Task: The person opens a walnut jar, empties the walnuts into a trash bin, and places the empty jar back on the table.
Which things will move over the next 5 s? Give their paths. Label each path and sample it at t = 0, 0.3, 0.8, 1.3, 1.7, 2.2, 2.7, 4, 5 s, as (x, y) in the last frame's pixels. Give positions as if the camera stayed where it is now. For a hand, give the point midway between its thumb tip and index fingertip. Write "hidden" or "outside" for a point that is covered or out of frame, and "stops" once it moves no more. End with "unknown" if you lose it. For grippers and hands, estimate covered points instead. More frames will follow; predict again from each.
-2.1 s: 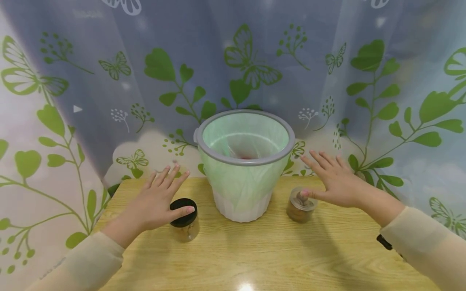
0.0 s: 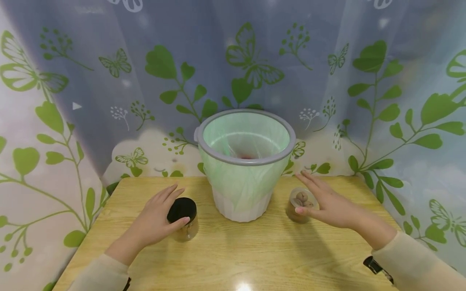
clear plastic jar of walnuts: (185, 228) (185, 228) (185, 228) (185, 228) (185, 228) (185, 228) (185, 227) (192, 231) (205, 228)
black round jar lid: (182, 211) (182, 211) (182, 211) (182, 211) (182, 211) (182, 211) (182, 211) (187, 216) (197, 213)
left hand: (189, 200) (187, 203) (186, 203) (184, 205) (184, 206) (183, 207) (183, 207) (191, 211) (201, 210)

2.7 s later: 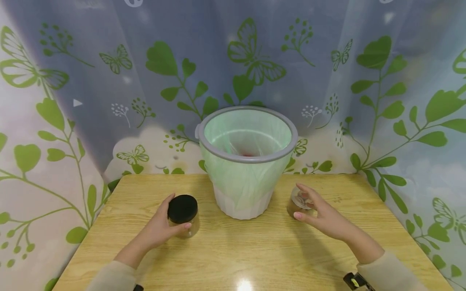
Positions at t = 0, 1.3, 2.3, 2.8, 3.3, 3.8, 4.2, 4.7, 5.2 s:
clear plastic jar of walnuts: (186, 225) (193, 228) (206, 226) (213, 224) (221, 223) (229, 222) (236, 221) (241, 220) (243, 219)
black round jar lid: (183, 209) (188, 213) (198, 210) (204, 209) (210, 208) (215, 208) (221, 208) (226, 207) (228, 208)
left hand: (185, 204) (192, 208) (202, 207) unknown
right hand: (293, 195) (284, 202) (277, 205) (272, 205) (267, 206) (264, 207) (260, 210) (255, 212) (250, 210)

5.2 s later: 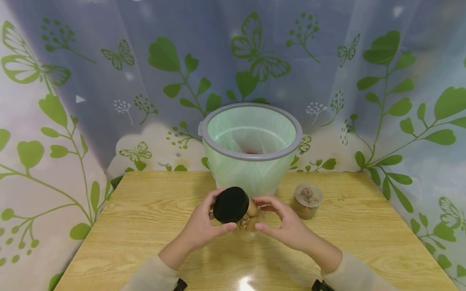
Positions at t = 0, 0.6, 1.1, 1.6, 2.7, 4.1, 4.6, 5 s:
clear plastic jar of walnuts: (247, 217) (251, 215) (253, 214) (255, 214) (257, 213) (259, 211) stops
black round jar lid: (231, 205) (234, 204) (236, 203) (236, 204) (239, 203) (241, 200) stops
left hand: (232, 202) (235, 201) (237, 200) (238, 200) (236, 199) (242, 196) stops

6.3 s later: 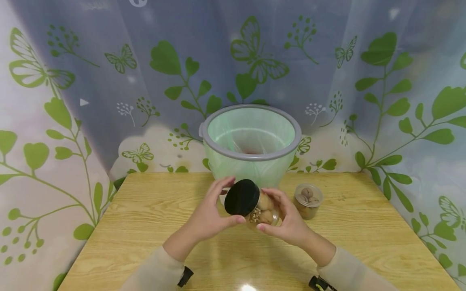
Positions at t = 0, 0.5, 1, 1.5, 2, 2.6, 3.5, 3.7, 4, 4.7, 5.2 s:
black round jar lid: (242, 198) (241, 199) (241, 198) (241, 197) (240, 199) (240, 197) (240, 198) (240, 198) (240, 198) (229, 197) (221, 201)
left hand: (240, 193) (243, 196) (243, 194) (244, 194) (242, 196) (243, 193) (244, 195) (245, 195) (245, 193) (234, 191) (227, 193)

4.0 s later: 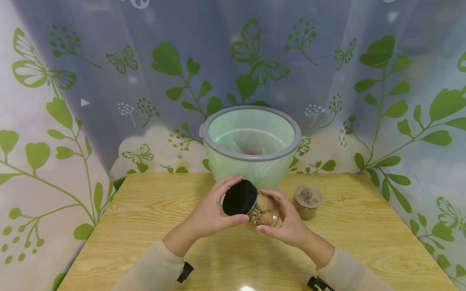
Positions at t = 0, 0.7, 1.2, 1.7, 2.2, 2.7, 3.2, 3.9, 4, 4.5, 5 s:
clear plastic jar of walnuts: (259, 209) (260, 210) (260, 208) (260, 208) (261, 208) (262, 209) (264, 208) (266, 208) stops
black round jar lid: (240, 198) (229, 197) (221, 201) (216, 206) (211, 208) (207, 212) (204, 218) (200, 221) (200, 221) (196, 222) (193, 221)
left hand: (245, 194) (234, 191) (227, 194) (223, 196) (219, 200) (214, 203) (210, 210) (206, 212) (205, 212) (201, 212) (198, 211)
right hand: (258, 205) (261, 206) (263, 206) (263, 205) (264, 205) (266, 205) (268, 205) (270, 205) stops

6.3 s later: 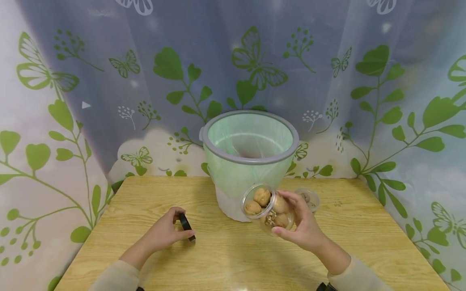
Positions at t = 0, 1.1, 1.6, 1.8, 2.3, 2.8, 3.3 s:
black round jar lid: (186, 226) (182, 237) stops
left hand: (192, 216) (185, 230) (185, 234) stops

